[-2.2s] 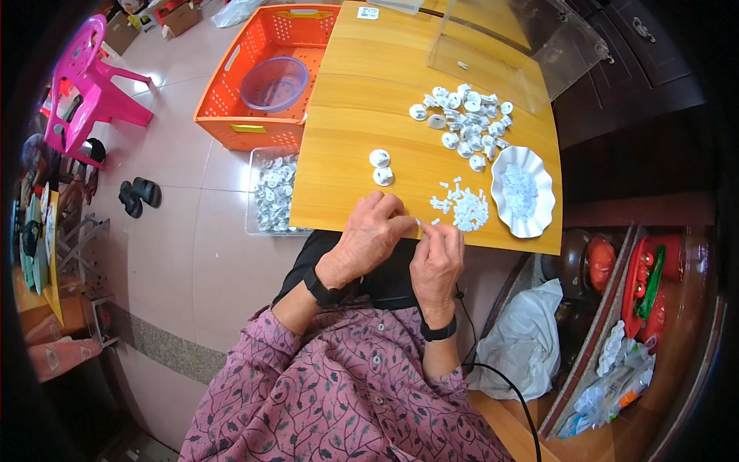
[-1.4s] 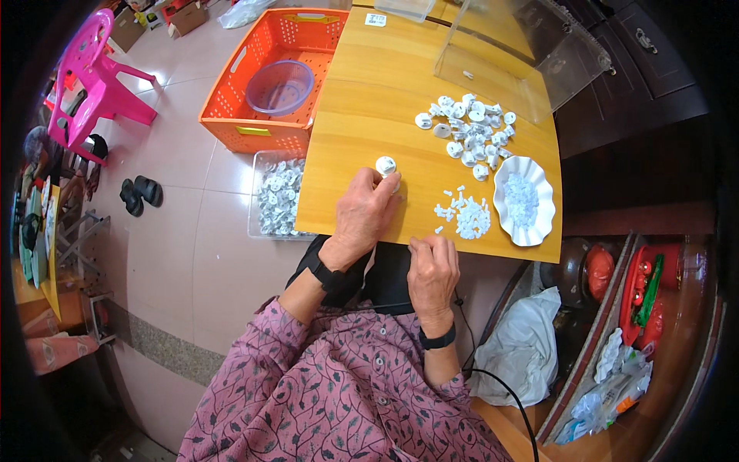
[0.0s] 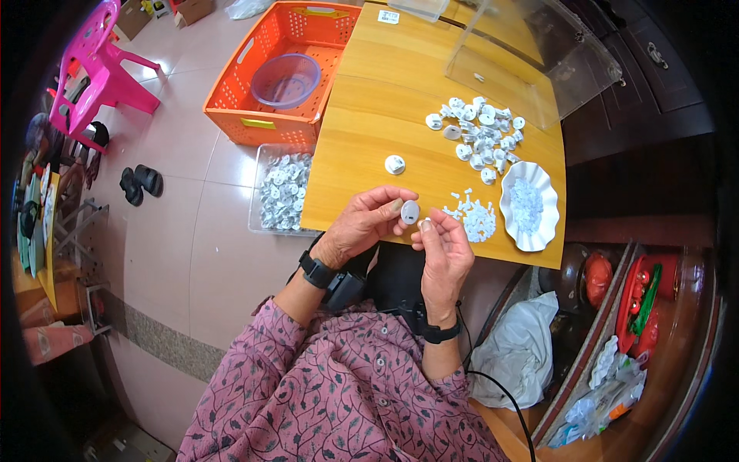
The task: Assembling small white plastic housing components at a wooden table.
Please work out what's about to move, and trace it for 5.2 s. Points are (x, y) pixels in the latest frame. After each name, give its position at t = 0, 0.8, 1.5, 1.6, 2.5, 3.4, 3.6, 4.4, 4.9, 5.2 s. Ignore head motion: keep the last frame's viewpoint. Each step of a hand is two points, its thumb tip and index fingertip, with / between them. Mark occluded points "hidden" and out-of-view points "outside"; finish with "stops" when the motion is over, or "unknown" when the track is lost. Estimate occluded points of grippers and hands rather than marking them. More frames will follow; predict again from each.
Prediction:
white round plastic housing: (410, 211) (413, 213) (413, 215) (414, 215) (413, 218) (414, 216) (413, 215) (393, 198) hidden hidden
left hand: (395, 201)/(412, 195) (398, 208)/(413, 198) (398, 211)/(413, 202) (398, 211)/(413, 202) (403, 214)/(415, 205) (402, 212)/(415, 204) (402, 212)/(415, 204) (381, 193)/(392, 183) (261, 159)/(261, 153) (315, 152)/(314, 146)
right hand: (427, 222)/(429, 214) (423, 223)/(424, 222) (422, 219)/(424, 222) (421, 219)/(423, 221) (419, 221)/(423, 223) (420, 222)/(426, 223) (419, 220)/(424, 221) (423, 226)/(425, 228) (435, 238)/(437, 240) (447, 242)/(451, 239)

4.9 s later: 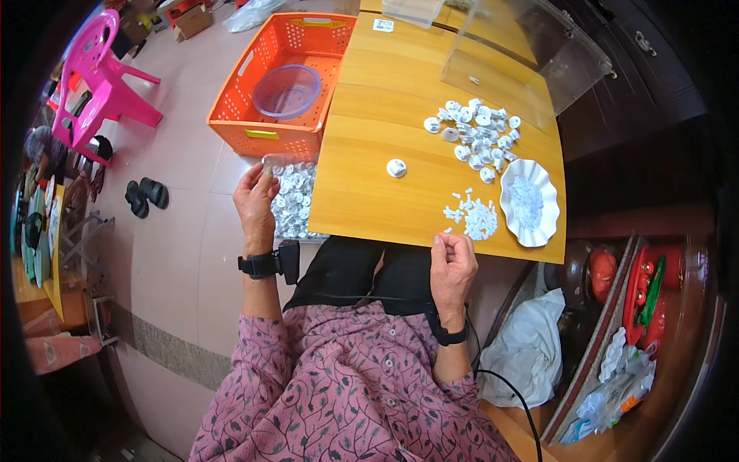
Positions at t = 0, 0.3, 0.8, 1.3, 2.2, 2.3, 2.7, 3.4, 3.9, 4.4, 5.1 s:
white round plastic housing: (396, 169) (396, 169) (401, 170) (415, 199) (414, 206) stops
small white plastic pin: (447, 230) (447, 230) (447, 230) (445, 234) (440, 228) (441, 227) (427, 220) (420, 218) hidden hidden hidden
left hand: (266, 167)/(266, 161) (319, 158)/(317, 153) (400, 177)/(397, 164) (409, 203)/(413, 194) (402, 204)/(414, 194) stops
right hand: (439, 238)/(441, 240) (450, 241)/(454, 238) (443, 246)/(453, 231) (434, 254)/(444, 238) (445, 231)/(442, 229) (445, 231)/(442, 228) (432, 224)/(432, 221) (421, 222)/(421, 218) (423, 219)/(429, 220) stops

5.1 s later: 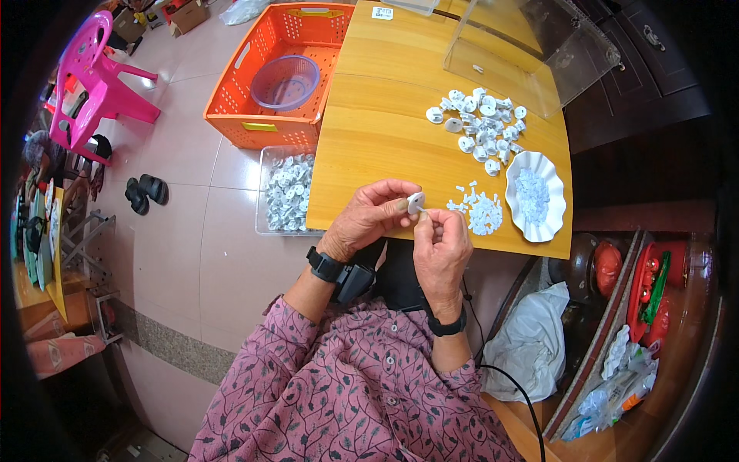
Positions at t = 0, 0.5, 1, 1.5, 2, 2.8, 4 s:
right hand: (424, 217)/(430, 218) (424, 217)/(431, 216) (424, 217)/(434, 218) (424, 216)/(432, 218) (424, 215)/(430, 216) (420, 212)/(427, 213) (440, 210)/(448, 202)

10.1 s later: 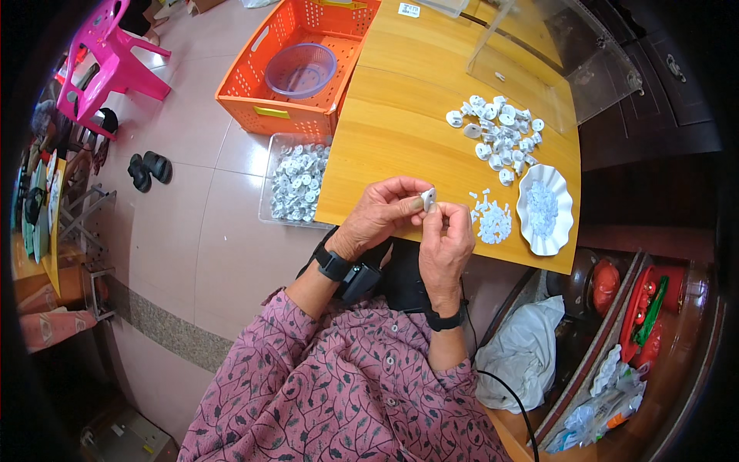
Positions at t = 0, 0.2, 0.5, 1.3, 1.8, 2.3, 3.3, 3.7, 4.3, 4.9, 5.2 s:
handful of white plastic housings: hidden hidden (471, 117) (471, 117) (471, 117) (477, 127) (397, 155) stops
white round plastic housing: hidden hidden hidden hidden hidden hidden (465, 162) (465, 162) (458, 172) (451, 183) (427, 202)
left hand: (418, 199)/(429, 189) (417, 197)/(426, 186) (412, 196)/(424, 185) (291, 152)/(285, 145) (441, 172)/(438, 163) (499, 146)/(508, 117) (415, 168)/(416, 147) (409, 178)/(415, 148) (456, 182)/(467, 168) (442, 188)/(451, 177) (420, 207)/(427, 195)
right hand: (432, 207)/(436, 209) (432, 207)/(435, 210) (443, 211)/(441, 215) outside outside outside (460, 223)/(466, 215) (436, 215)/(437, 205) (427, 240)/(431, 224) (422, 244)/(424, 245) (429, 242)/(431, 241)

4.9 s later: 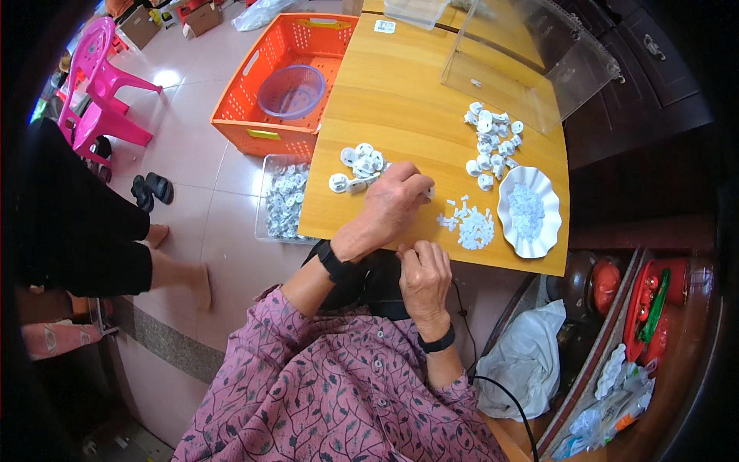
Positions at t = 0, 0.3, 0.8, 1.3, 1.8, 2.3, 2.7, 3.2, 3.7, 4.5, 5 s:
small white plastic pin: hidden hidden (424, 235) (421, 241) (419, 240) (412, 248) (410, 248) (405, 248) (417, 238) (416, 239) hidden
white round plastic housing: (427, 192) (405, 212) (391, 211) (391, 211) (391, 211) (391, 211) (391, 211) (394, 214) (406, 227) (407, 232) (408, 234)
left hand: (420, 198)/(428, 186) (399, 217)/(404, 205) (413, 239)/(414, 227) (416, 244)/(421, 244) (414, 245)/(412, 248) (405, 253)/(400, 249) (400, 250)/(397, 245) (391, 220)/(394, 200) (392, 223)/(409, 210) (391, 227)/(409, 218) (395, 233)/(410, 220)
right hand: (404, 254)/(406, 254) (410, 251)/(412, 250) (438, 238)/(435, 235) (430, 242)/(426, 242) (431, 242)/(427, 238) (417, 249)/(417, 249) (414, 251)/(416, 251) (410, 250)/(413, 251) (421, 245)/(425, 247) (417, 240)/(423, 244) (414, 243)/(421, 245)

